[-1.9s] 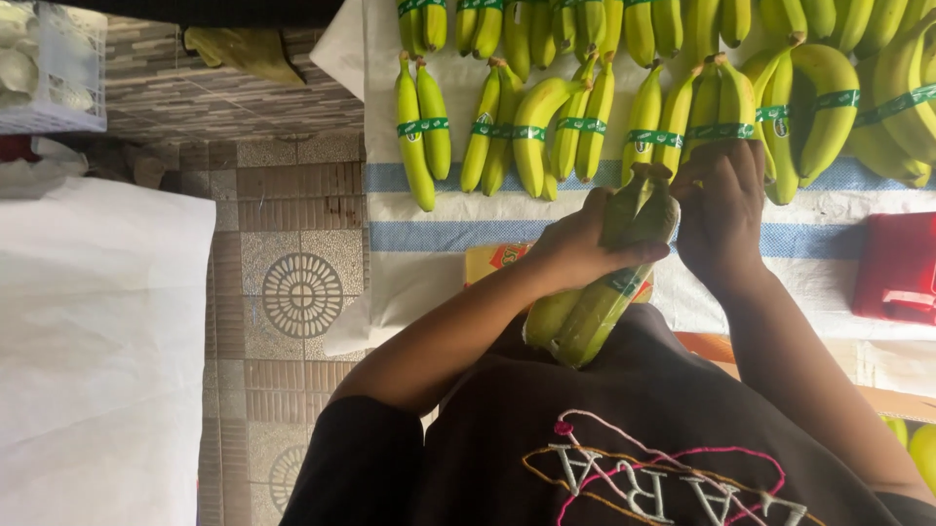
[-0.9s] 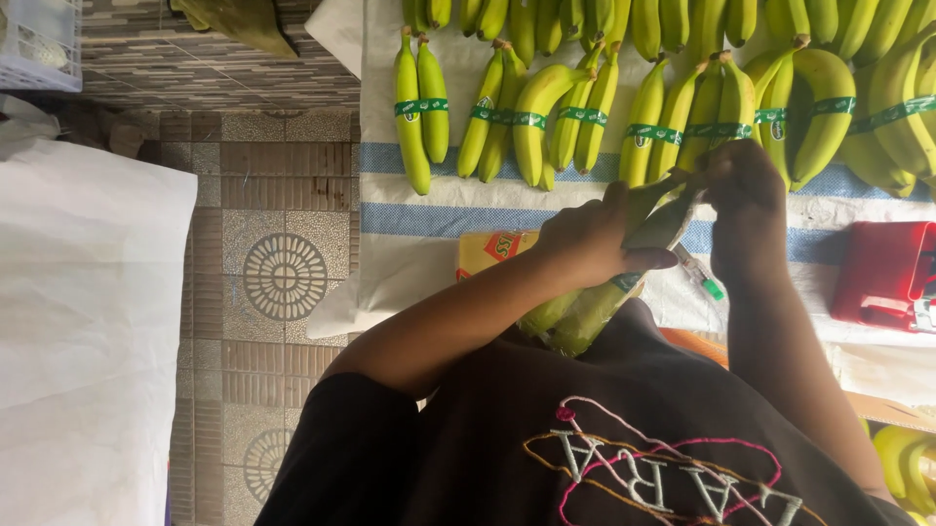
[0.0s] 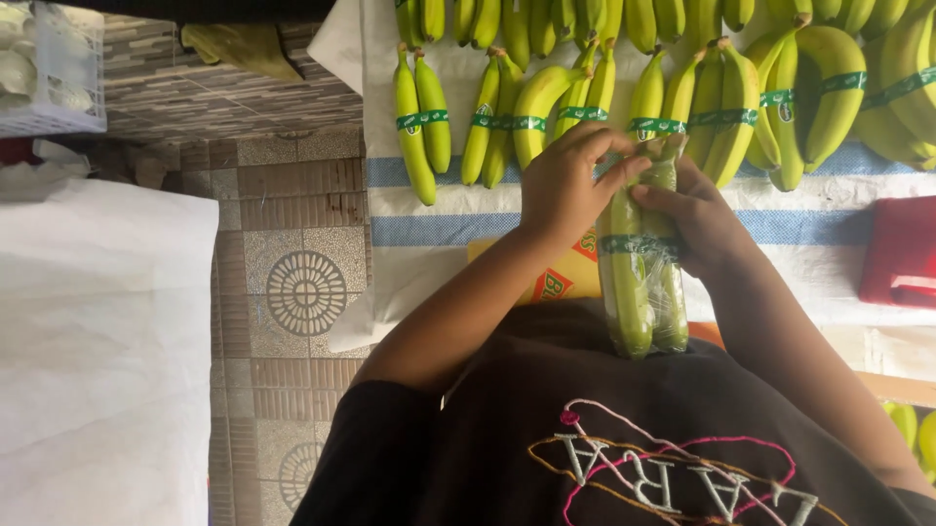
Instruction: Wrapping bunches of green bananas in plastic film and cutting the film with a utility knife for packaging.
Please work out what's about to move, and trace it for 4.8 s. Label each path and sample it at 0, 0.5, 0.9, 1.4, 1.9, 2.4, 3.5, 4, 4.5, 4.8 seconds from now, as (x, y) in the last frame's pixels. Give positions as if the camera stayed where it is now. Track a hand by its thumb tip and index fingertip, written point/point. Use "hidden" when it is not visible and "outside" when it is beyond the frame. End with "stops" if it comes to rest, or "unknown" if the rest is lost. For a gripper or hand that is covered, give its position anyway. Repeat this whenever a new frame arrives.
film-wrapped green banana bunch: (642, 248) (641, 249) (636, 251) (637, 252) (637, 248) (636, 250) (631, 256) (616, 255) (605, 260) (592, 255)
left hand: (642, 160)/(629, 149) (634, 162)/(633, 154) (634, 161)/(632, 143) (621, 158)/(616, 162) (617, 159)/(623, 156) (611, 169)/(618, 169) (630, 144)/(618, 152) (624, 166)/(613, 160) (621, 155)/(607, 158) (591, 138)/(592, 144)
right hand: (632, 189)/(634, 163) (631, 191)/(630, 163) (628, 199)/(627, 171) (626, 198)/(627, 177) (628, 195)/(628, 166) (624, 194)/(628, 161) (602, 203)/(628, 167) (594, 200)/(609, 169) (596, 209)/(606, 191) (596, 212)/(606, 189)

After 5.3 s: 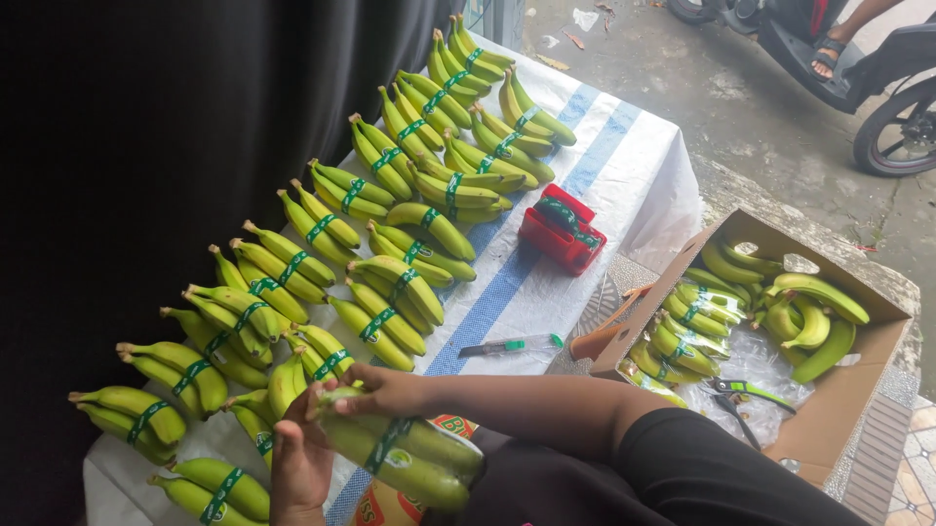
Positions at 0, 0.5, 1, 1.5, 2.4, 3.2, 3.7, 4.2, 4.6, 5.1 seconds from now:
film-wrapped green banana bunch: (392, 444) (364, 412) (356, 418) (359, 415) (401, 411) (551, 451) (669, 376) (691, 308) (708, 317) (708, 317)
yellow roll of plastic film: (392, 500) (392, 500) (392, 500) (392, 500) (392, 500) (392, 500) (392, 500) (392, 500) (413, 485) (393, 476)
left hand: (286, 422)/(314, 384) (395, 433)/(360, 375) (413, 450)/(342, 385) (409, 451)/(348, 386) (379, 407)/(419, 368) (521, 409)/(568, 418) (662, 419)/(617, 380) outside outside (372, 519)/(328, 516)
right hand: (339, 406)/(340, 395) (343, 374)/(342, 358) (361, 385)/(340, 387) (352, 374)/(354, 387) (449, 346)/(426, 342) (570, 332)/(556, 321) (693, 432)/(695, 372) (701, 337)/(713, 309) (592, 380)/(588, 358) (470, 423)/(470, 385)

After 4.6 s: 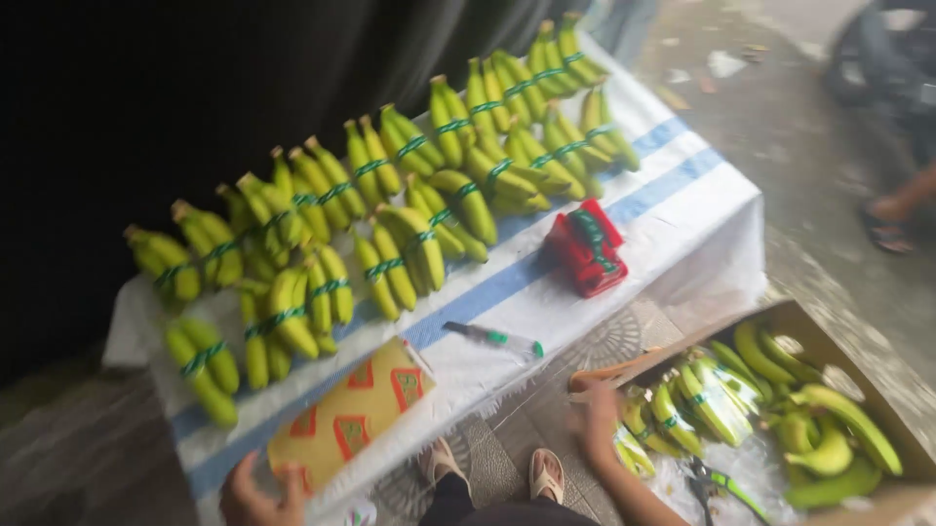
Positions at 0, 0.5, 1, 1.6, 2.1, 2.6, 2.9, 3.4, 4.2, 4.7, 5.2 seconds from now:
curved green banana bunch with tape band: (290, 311) (290, 311) (290, 311) (290, 311) (296, 308) (350, 303) (352, 301) (293, 387) (299, 406) (301, 403) (327, 411)
yellow roll of plastic film: (351, 418) (365, 405) (333, 419) (321, 418) (329, 419) (347, 416) (327, 422) (291, 435) (298, 446) stops
left hand: (293, 460)/(261, 457) (313, 436)/(280, 418) (304, 471)/(276, 426) (264, 415)/(272, 420) (280, 396)/(292, 393) (331, 406)/(332, 405) (311, 405)/(313, 407) (264, 433)/(258, 431) (271, 376)/(280, 383) (273, 390)/(276, 388) (271, 385)/(278, 392)
right hand: (560, 405)/(565, 383) (432, 395)/(449, 363) (398, 347)/(386, 323) (337, 309)/(337, 295) (291, 321)/(298, 277) (362, 285)/(334, 301) (358, 281)/(331, 294) (258, 410)/(274, 390) (270, 348)/(296, 380) (393, 328)/(390, 332) (358, 346)/(364, 353)

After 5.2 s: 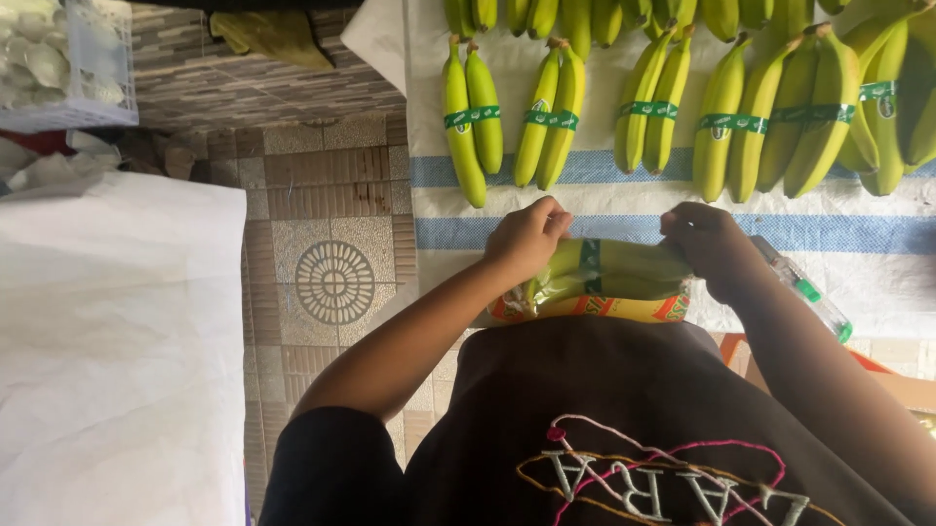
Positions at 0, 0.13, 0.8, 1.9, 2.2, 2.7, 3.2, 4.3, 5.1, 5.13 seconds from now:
curved green banana bunch with tape band: (597, 269) (599, 272) (583, 282) (595, 250) (593, 268) (595, 276) (597, 285) (565, 205) (570, 194) (568, 191)
green and clear utility knife: (804, 289) (804, 289) (804, 289) (804, 289) (804, 289) hidden hidden (700, 333) (719, 298) (734, 299)
left hand: (570, 216)/(564, 223) (572, 218)/(564, 225) (577, 242)/(565, 244) (514, 236)/(520, 245) (501, 224)/(503, 230) (493, 221)/(502, 240) (578, 328)/(598, 249) (546, 215)/(574, 222) (553, 205)/(573, 215) (548, 200)/(573, 212)
right hand: (665, 218)/(659, 225) (662, 232)/(658, 238) (656, 269)/(639, 236) (613, 296)/(585, 228) (616, 305)/(570, 282) (620, 297)/(567, 284) (611, 295)/(555, 268) (685, 337)/(664, 310) (687, 289)/(672, 275) (702, 281)/(686, 268)

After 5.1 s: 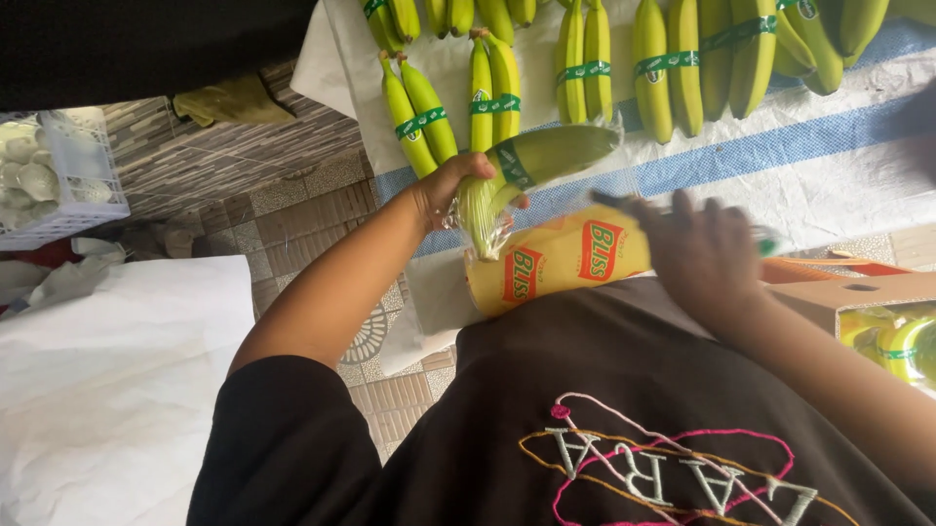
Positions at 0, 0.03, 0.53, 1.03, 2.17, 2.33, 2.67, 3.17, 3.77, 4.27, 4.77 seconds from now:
curved green banana bunch with tape band: (515, 164) (514, 162) (499, 155) (508, 150) (133, 215) (93, 362) (98, 525) outside (312, 185) (455, 141) (478, 147)
green and clear utility knife: (673, 219) (687, 216) (662, 250) (571, 262) hidden hidden hidden (729, 165) (749, 177) (799, 206) (799, 206)
left hand: (498, 176)/(523, 183) (493, 173)/(524, 181) (477, 163)/(521, 161) (486, 160)/(510, 170) (130, 252)/(168, 223) (103, 382)/(123, 355) outside/(119, 495) outside/(75, 509) (297, 237)/(330, 178) (427, 183)/(469, 125) (455, 159)/(494, 106)
right hand: (654, 227)/(636, 217) (666, 214)/(648, 206) (680, 279)/(658, 224) (568, 245)/(560, 248) unknown

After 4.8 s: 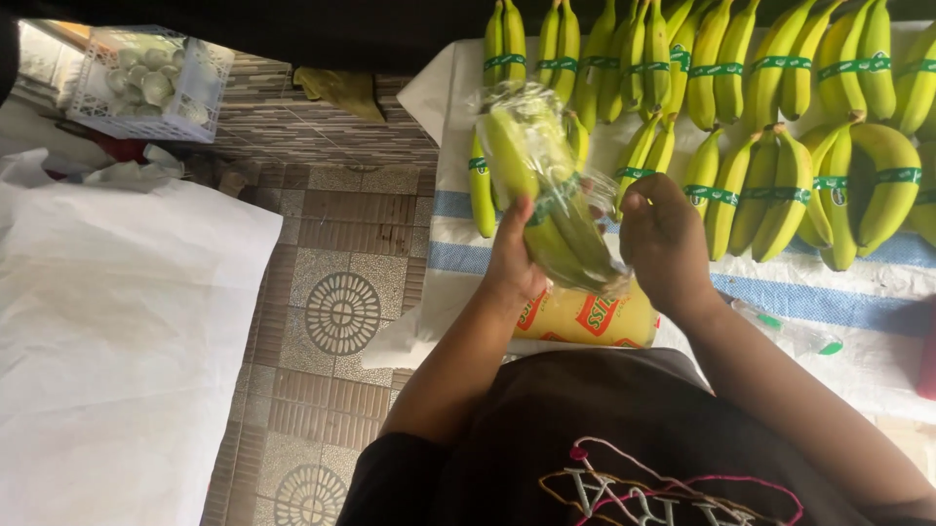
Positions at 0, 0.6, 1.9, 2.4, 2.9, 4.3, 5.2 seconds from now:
curved green banana bunch with tape band: (550, 199) (604, 244) (640, 286) (639, 274) (641, 254) (639, 226) (634, 210)
left hand: (530, 200)/(573, 174) (586, 235)/(641, 177) (637, 273)/(673, 262) (630, 260)/(659, 264) (634, 228)/(658, 263) (611, 200)/(649, 213) (607, 183)/(648, 205)
right hand: (636, 195)/(618, 208) (663, 202)/(650, 207) (747, 150)/(652, 171) (699, 140)/(673, 158) (719, 167)/(710, 174) (710, 210)/(696, 213) (672, 231)/(676, 197)

